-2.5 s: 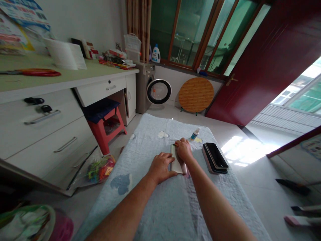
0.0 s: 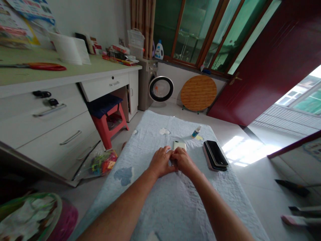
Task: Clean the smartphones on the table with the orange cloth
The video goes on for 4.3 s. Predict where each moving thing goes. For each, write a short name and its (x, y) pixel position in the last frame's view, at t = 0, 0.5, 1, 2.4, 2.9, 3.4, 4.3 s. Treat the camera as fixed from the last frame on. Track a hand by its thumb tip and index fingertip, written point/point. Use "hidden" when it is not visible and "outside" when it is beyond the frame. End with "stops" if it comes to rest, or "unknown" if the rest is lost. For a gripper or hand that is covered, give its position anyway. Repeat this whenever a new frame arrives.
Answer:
small orange cloth: hidden (174, 153) (172, 161) hidden (178, 141) hidden hidden
left hand: (176, 169)/(175, 152) (177, 171)/(177, 152) (175, 169)/(176, 153) (176, 164)/(175, 153) (178, 169)/(177, 159) (178, 166)/(177, 165) (177, 166)/(176, 165)
right hand: (173, 160)/(169, 160) (178, 154)/(174, 155) (173, 166)/(169, 166) (174, 148)/(171, 150) (181, 142)/(177, 142) (172, 155)/(170, 155) (172, 158)/(170, 158)

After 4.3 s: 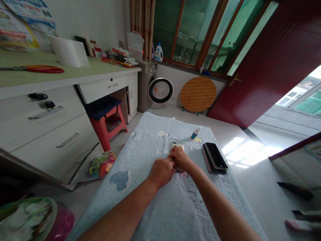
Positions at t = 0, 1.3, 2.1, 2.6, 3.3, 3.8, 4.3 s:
small orange cloth: hidden (184, 148) (184, 170) (180, 151) (174, 157) (174, 143) (178, 142)
right hand: (170, 161)/(168, 160) (186, 149)/(183, 148) (187, 173)/(182, 173) (182, 153)/(178, 155) (173, 163)/(170, 160) (175, 145)/(172, 146) (178, 144)/(175, 144)

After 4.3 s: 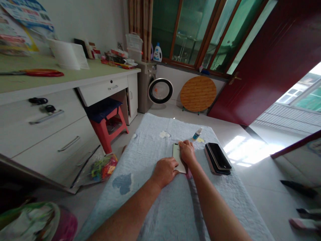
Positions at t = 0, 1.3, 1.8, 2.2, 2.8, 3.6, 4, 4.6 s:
small orange cloth: (180, 143) (176, 144) (182, 146) (175, 165) (176, 166) (185, 162) (177, 166) (178, 172)
left hand: (178, 172)/(177, 170) (179, 171)/(177, 170) (178, 171)/(176, 170) (177, 168)/(180, 159) (170, 163)/(179, 162) (176, 169)/(179, 163) (173, 163)/(179, 163) (174, 165)/(179, 164)
right hand: (181, 145)/(177, 145) (177, 146)/(174, 146) (183, 149)/(179, 147) (177, 169)/(172, 165) (179, 172)/(173, 168) (186, 167)/(181, 164) (181, 170)/(175, 169) (180, 172)/(177, 174)

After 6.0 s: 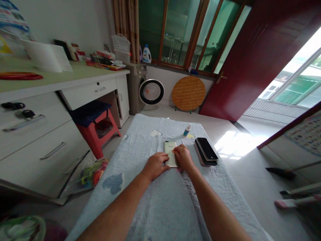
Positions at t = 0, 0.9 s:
small orange cloth: (174, 151) (175, 163)
right hand: (175, 151)/(172, 152) (178, 164)/(173, 165)

